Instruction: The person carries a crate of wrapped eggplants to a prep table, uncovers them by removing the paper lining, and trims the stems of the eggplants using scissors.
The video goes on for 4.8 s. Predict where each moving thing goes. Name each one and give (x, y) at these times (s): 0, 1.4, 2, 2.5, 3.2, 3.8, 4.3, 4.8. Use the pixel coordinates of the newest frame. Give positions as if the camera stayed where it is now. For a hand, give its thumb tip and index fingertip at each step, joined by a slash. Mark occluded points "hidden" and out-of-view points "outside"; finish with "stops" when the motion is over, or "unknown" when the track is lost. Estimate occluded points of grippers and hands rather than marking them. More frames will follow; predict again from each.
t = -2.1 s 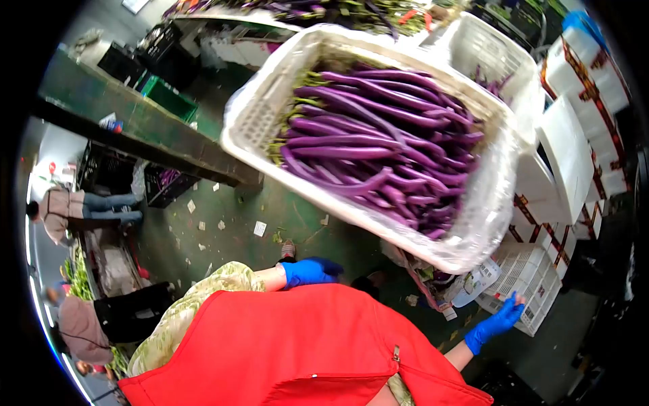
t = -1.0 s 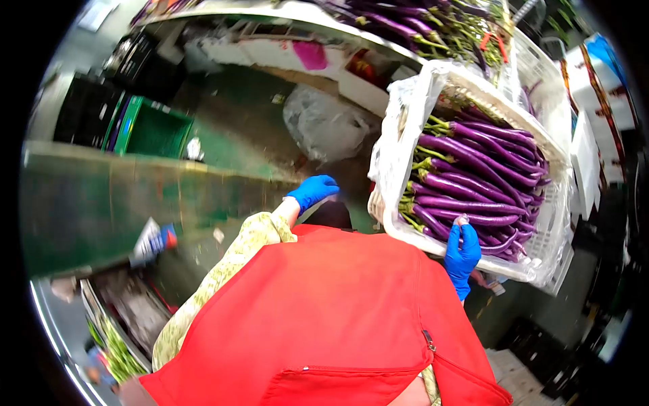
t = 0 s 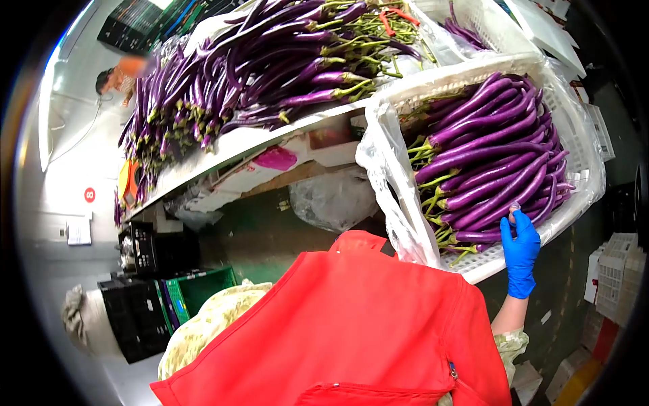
large heap of trimmed eggplants: (182, 101) (182, 101) (182, 101) (182, 101) (193, 114) (204, 116) stops
left hand: (291, 286)/(289, 287) (230, 113)/(227, 92) (188, 131)/(192, 123) (101, 154)/(102, 150) (153, 103)/(158, 104) (163, 110)/(165, 108) (164, 116)/(166, 114) (166, 115)/(167, 113)
right hand: (506, 222)/(514, 208) (483, 144)/(496, 132) (188, 119)/(197, 109) (225, 69)/(231, 76) (252, 65)/(255, 63) (234, 80)/(239, 79) (239, 84)/(242, 83) (227, 90)/(229, 90)

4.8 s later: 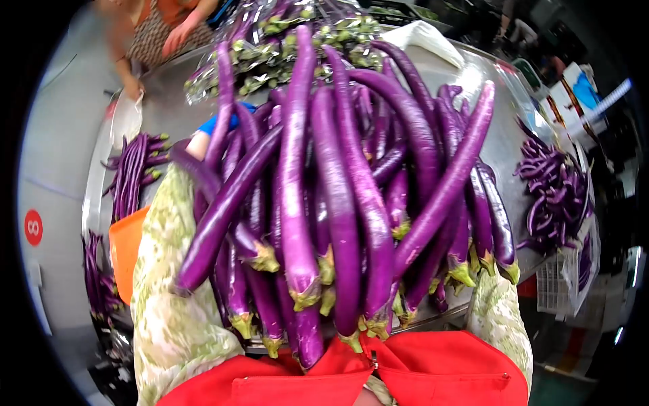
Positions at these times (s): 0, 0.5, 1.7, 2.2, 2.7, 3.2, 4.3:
large heap of trimmed eggplants: (340, 198) (332, 189) (350, 177) (345, 189) (332, 191) (332, 191) (369, 157)
slender dark curved eggplant: hidden hidden hidden hidden hidden (515, 206) (506, 161)
left hand: (252, 164)/(246, 157) (223, 104)/(225, 97) (238, 154)/(256, 125) (299, 266)/(247, 166) (176, 235)/(197, 177) outside (503, 224)/(507, 195)
right hand: (500, 215)/(491, 210) (502, 200)/(492, 196) (505, 240)/(505, 245) (506, 235)/(505, 238) (518, 271)/(515, 266) (520, 281)/(516, 275) (581, 312)/(579, 309)

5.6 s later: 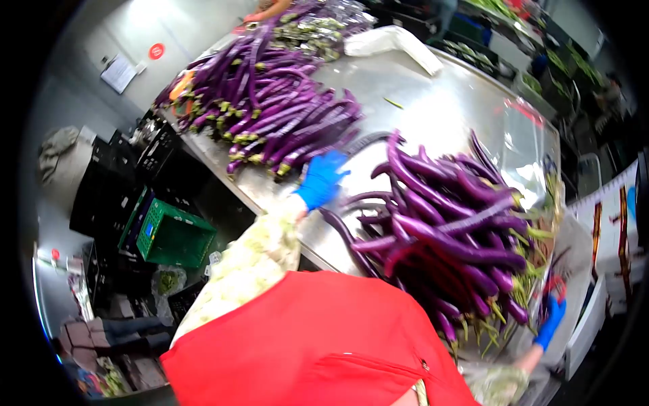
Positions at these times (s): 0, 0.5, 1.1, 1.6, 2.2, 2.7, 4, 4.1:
red-handled scissors: (555, 281) outside (485, 360) (478, 372) (480, 341) (509, 374) (478, 375) (476, 374)
pair of long purple eggplants: hidden hidden (452, 238) (487, 223) (462, 211) (474, 192) (468, 284) (467, 284)
left hand: (338, 185)/(349, 172) (314, 171)/(315, 147) (418, 368)/(428, 354) (474, 279)/(501, 266) (468, 250)/(477, 221) (474, 227)/(486, 202) (462, 327)/(478, 313) (461, 326)/(477, 314)
right hand: (554, 299)/(558, 290) (508, 352)/(528, 336) (439, 384)/(462, 337) (450, 381)/(463, 356) (453, 366)/(451, 330) (468, 373)/(485, 354) (464, 386)/(484, 375) (462, 384)/(481, 374)

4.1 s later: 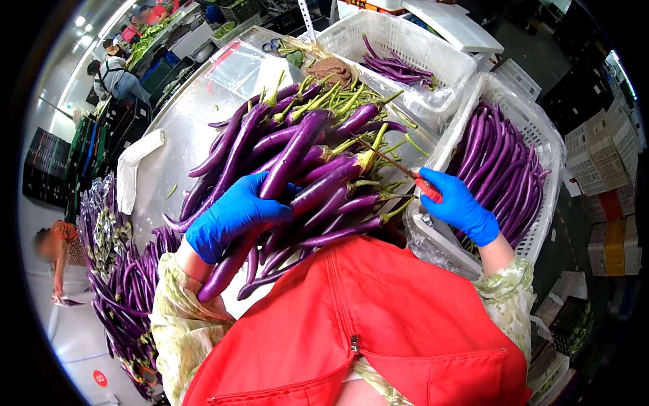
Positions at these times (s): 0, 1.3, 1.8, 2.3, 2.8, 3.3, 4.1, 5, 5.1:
red-handled scissors: (415, 178) (420, 166) (397, 154) (424, 163) (429, 169) (401, 157) (382, 164) (389, 194) (389, 198)
pair of long purple eggplants: (274, 193) (166, 252) (148, 284) hidden hidden hidden hidden hidden hidden
pair of long purple eggplants: (231, 147) (231, 147) (231, 147) (231, 147) (228, 129) (237, 130) (212, 137) (297, 222) (299, 228)
left hand: (292, 216)/(300, 189) (155, 254)/(156, 232) (136, 290)/(136, 292) (182, 169)/(190, 143) (203, 129)/(203, 124) (242, 141)/(229, 132) (219, 165)/(193, 143) (299, 265)/(286, 203) (299, 266)/(288, 210)
right hand: (424, 196)/(415, 171) (408, 195)/(405, 179) (381, 189)/(383, 166) (402, 188)/(406, 167) (409, 191)/(411, 174) (377, 186)/(380, 160) (381, 192)/(379, 164) (392, 215)/(388, 190) (393, 218)/(387, 194)

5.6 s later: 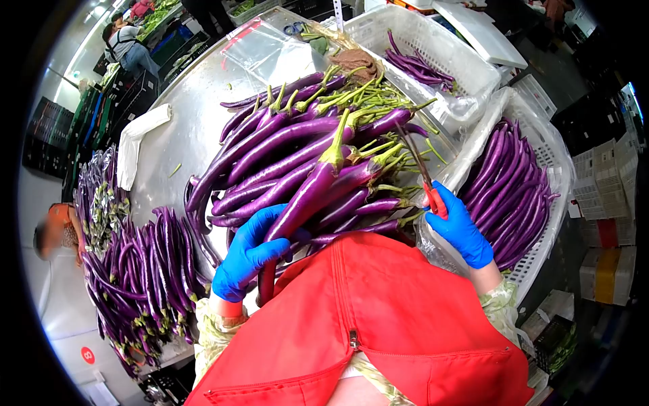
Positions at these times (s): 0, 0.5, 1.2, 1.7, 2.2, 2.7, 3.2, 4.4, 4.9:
red-handled scissors: (429, 187) (416, 197) (403, 201) (434, 149) (426, 150) (457, 169) (459, 162) (448, 171) (398, 171)
pair of long purple eggplants: (299, 208) (308, 212) (302, 232) (158, 253) (137, 269) hidden hidden hidden hidden
pair of long purple eggplants: hidden hidden hidden hidden hidden (235, 123) (264, 62) (207, 18) (254, 156)
left hand: (288, 245)/(291, 208) (295, 249)/(296, 214) (288, 264)/(287, 223) (125, 267)/(120, 255) (130, 276)/(133, 265) (234, 144)/(233, 135) (269, 67)/(269, 69) (225, 29)/(219, 3) (269, 190)/(283, 137)
right hand: (426, 215)/(426, 182) (419, 218)/(418, 191) (410, 229)/(401, 206) (415, 184)/(415, 154) (407, 179)/(416, 147) (430, 192)/(440, 166) (432, 181)/(442, 161) (420, 198)/(428, 165) (394, 217)/(389, 171)

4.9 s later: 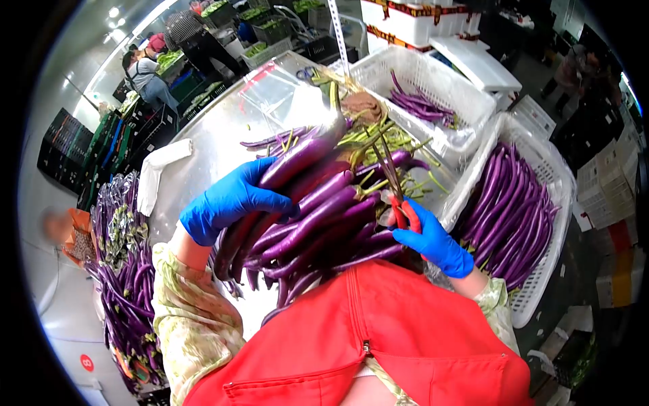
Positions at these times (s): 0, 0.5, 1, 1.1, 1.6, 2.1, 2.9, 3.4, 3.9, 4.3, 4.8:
red-handled scissors: (398, 197) (394, 215) (393, 236) (393, 238) (400, 244) (427, 198) (424, 186) (430, 198) (432, 186) (431, 188) (439, 193)
pair of long purple eggplants: (279, 183) (291, 218) (308, 247) (309, 247) (312, 255) (133, 280) hidden hidden hidden hidden hidden
thin purple eggplant: (272, 140) (272, 140) (272, 140) (272, 140) (272, 140) (272, 140) (272, 140) (288, 143) (268, 117) (282, 136) (263, 123)
left hand: (290, 208)/(301, 169) (306, 235)/(314, 205) (307, 268)/(323, 244) (308, 269)/(324, 246) (308, 277)/(323, 258) (118, 272)/(113, 256) (195, 151)/(200, 139) (288, 146)/(291, 138) (271, 124)/(269, 125) (286, 144)/(283, 144) (266, 132)/(265, 124)
right hand: (395, 237)/(390, 198) (394, 244)/(387, 223) (403, 262)/(392, 231) (403, 266)/(392, 235) (410, 266)/(399, 241) (413, 226)/(411, 201) (406, 214)/(408, 194) (411, 215)/(418, 201) (417, 210)/(417, 195) (419, 213)/(417, 200) (419, 218)/(421, 193)

